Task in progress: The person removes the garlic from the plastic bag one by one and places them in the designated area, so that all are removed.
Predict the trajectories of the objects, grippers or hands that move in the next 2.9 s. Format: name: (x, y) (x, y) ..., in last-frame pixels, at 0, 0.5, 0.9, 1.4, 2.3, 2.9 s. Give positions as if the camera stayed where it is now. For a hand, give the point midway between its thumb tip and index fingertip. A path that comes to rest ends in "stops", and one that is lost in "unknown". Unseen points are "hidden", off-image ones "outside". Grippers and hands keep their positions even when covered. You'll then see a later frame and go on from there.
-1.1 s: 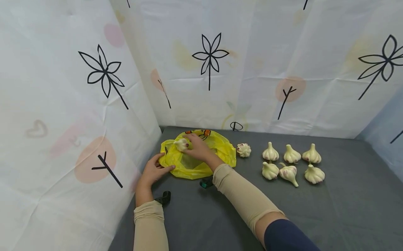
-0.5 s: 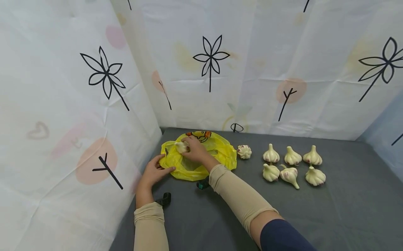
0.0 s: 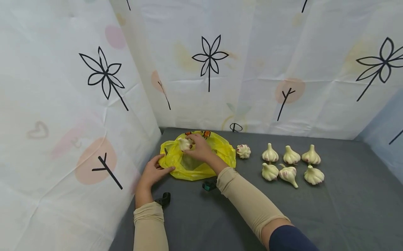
white garlic bulb: (186, 144) (198, 148) (216, 154) (237, 159) (247, 165) (250, 169)
right hand: (183, 145) (195, 150) (214, 156) (234, 161) (247, 167) (248, 168)

